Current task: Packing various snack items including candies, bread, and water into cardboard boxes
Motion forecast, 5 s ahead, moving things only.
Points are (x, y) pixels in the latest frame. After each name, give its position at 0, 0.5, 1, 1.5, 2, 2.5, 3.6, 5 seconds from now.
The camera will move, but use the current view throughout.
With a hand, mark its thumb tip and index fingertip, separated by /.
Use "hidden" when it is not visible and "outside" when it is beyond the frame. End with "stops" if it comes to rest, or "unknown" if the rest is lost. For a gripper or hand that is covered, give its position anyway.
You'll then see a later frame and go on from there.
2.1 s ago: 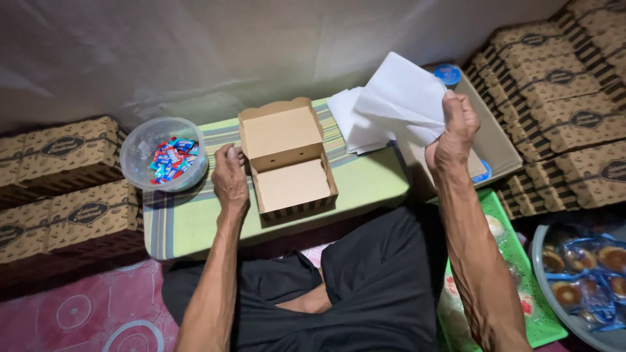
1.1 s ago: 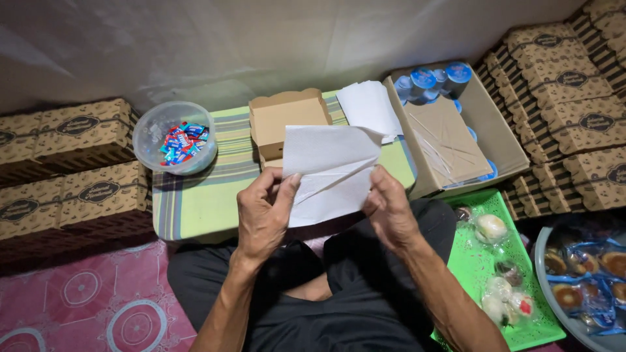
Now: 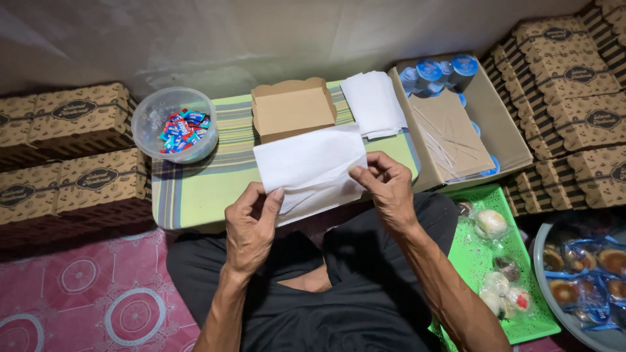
white paper napkin: (312, 171) (314, 174) (320, 156) (313, 198) (317, 212) (317, 262) (302, 150) (295, 158)
left hand: (280, 191)/(285, 198) (276, 188)/(281, 194) (256, 217)/(284, 222) (269, 212)/(281, 201) (269, 216)/(275, 207) (272, 267)/(294, 269) (270, 161)/(268, 163) (275, 166)/(270, 174)
right hand: (353, 167)/(355, 165) (350, 171)/(351, 167) (362, 163)/(360, 155) (343, 184)/(344, 181) (346, 196)/(346, 193) (340, 253)/(333, 247) (323, 141)/(337, 146) (300, 188)/(308, 165)

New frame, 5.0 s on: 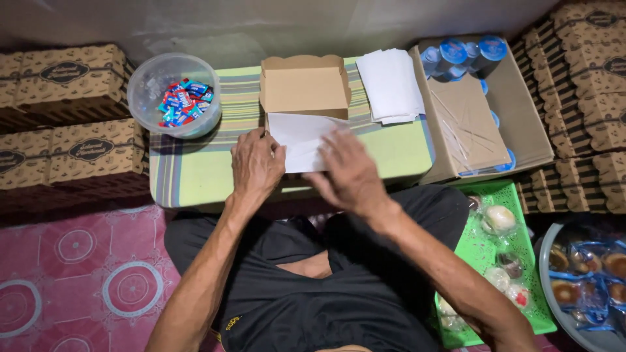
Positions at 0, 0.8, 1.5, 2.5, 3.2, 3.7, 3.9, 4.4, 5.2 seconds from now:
white paper napkin: (305, 140) (327, 143) (327, 147) (307, 140) (306, 146) (308, 145) (315, 139) (322, 146) (306, 145)
left hand: (283, 147)/(277, 156) (320, 135)/(329, 128) (311, 137)/(333, 123) (299, 171)/(293, 155) (278, 192)/(286, 170) (299, 184)/(296, 173) (303, 163)/(305, 155) (305, 146)/(301, 146) (301, 170)/(291, 173)
right hand: (309, 173)/(319, 149) (317, 178)/(315, 170) (306, 185)/(317, 177) (327, 195)/(314, 158) (329, 183)/(321, 169) (333, 182)/(324, 171) (335, 194)/(318, 169) (332, 195)/(316, 174) (325, 197)/(315, 179)

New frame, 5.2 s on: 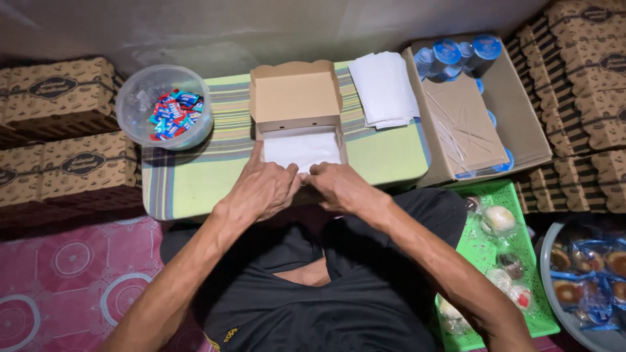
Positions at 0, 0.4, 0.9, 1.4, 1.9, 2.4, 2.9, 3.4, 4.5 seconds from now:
white paper napkin: (301, 151) (287, 155) (286, 154) (308, 150) stops
water cup with blue lid: (424, 61) (424, 61) (424, 61) (424, 61) (424, 61) (424, 61) (420, 63) (467, 106) (361, 201)
left hand: (295, 177)/(287, 180) (296, 192)/(291, 176) (284, 188)/(288, 181) (294, 182)/(292, 177) (232, 156)/(234, 138) (247, 158)/(238, 143) (246, 158)/(241, 147) (244, 158)/(239, 145) (318, 195)/(323, 196)
right hand: (322, 202)/(311, 185) (319, 171)/(298, 149) (308, 165)/(309, 160) (364, 135)/(358, 129) (482, 138)/(479, 132) (435, 77)/(434, 52) (427, 77)/(418, 50) (481, 110)/(483, 90) (395, 169)/(360, 159)

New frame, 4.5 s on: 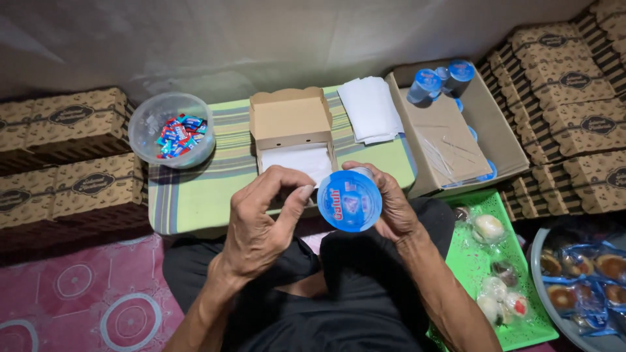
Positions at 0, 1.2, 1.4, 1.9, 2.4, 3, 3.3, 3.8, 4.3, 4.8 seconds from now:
water cup with blue lid: (349, 198) (310, 158) (312, 163) stops
left hand: (310, 188)/(314, 190) (298, 155)/(286, 166) (301, 164)/(297, 165) (304, 172)/(318, 170) (302, 173)/(316, 169) (299, 181)/(315, 167) (299, 168)/(285, 165) (242, 160)/(248, 167) (249, 164)/(252, 171) (251, 164)/(254, 172)
right hand: (380, 173)/(349, 166) (347, 172)/(345, 153) (337, 185)/(338, 161) (336, 187)/(336, 163) (337, 186)/(336, 163) (337, 187)/(338, 162) (345, 188)/(347, 164) (352, 184)/(352, 170) (434, 141)/(429, 139) (434, 160)/(440, 152)

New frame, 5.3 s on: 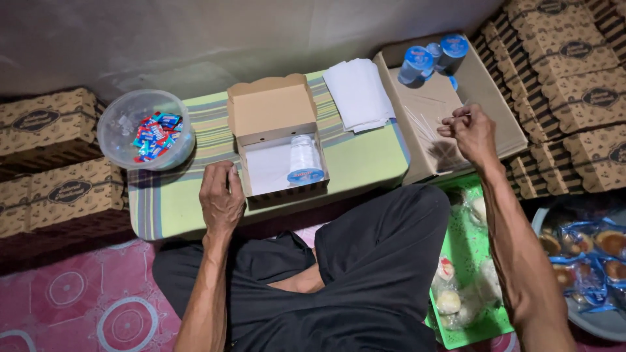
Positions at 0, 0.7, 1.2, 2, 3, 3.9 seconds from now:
clear plastic straw: (452, 120) (321, 151) (315, 152) hidden hidden hidden
right hand: (451, 122)/(450, 117) (325, 161)/(327, 149) (316, 154)/(322, 153) (325, 168)/(323, 157) (312, 172)/(315, 173) (314, 173)/(314, 167)

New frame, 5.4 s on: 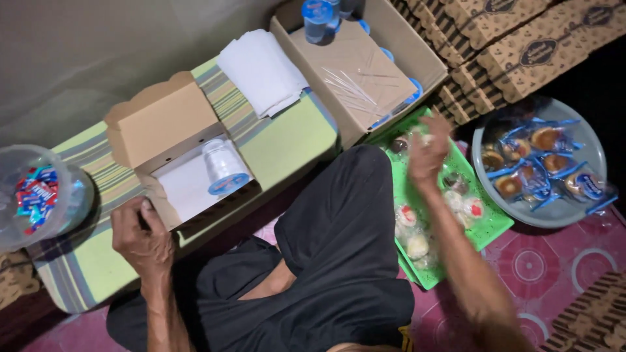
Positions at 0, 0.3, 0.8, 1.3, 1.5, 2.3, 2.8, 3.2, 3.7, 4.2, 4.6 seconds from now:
vanilla bread in blue wrapper: (519, 183) (535, 189) (535, 178) (400, 143) (320, 168) (240, 238) (246, 232) (257, 233) (236, 229) (220, 249) (133, 214)
left hand: (146, 206)/(147, 204) (150, 204)/(151, 206) (150, 207)/(151, 204) (124, 236)/(124, 224) (272, 239)/(239, 209) (219, 251)/(197, 235) (235, 250)/(225, 239) (244, 254)/(231, 238) (235, 257)/(217, 241) (212, 259)/(177, 215) (134, 220)/(83, 202)
right hand: (414, 133)/(419, 120) (497, 165)/(523, 150) (553, 173)/(555, 160) (444, 137)/(460, 118) (361, 149)/(375, 132) (255, 234)/(264, 219) (256, 240)/(270, 195) (265, 213)/(267, 205) (252, 238)/(254, 206) (239, 243)/(217, 213) (251, 183)/(241, 163)

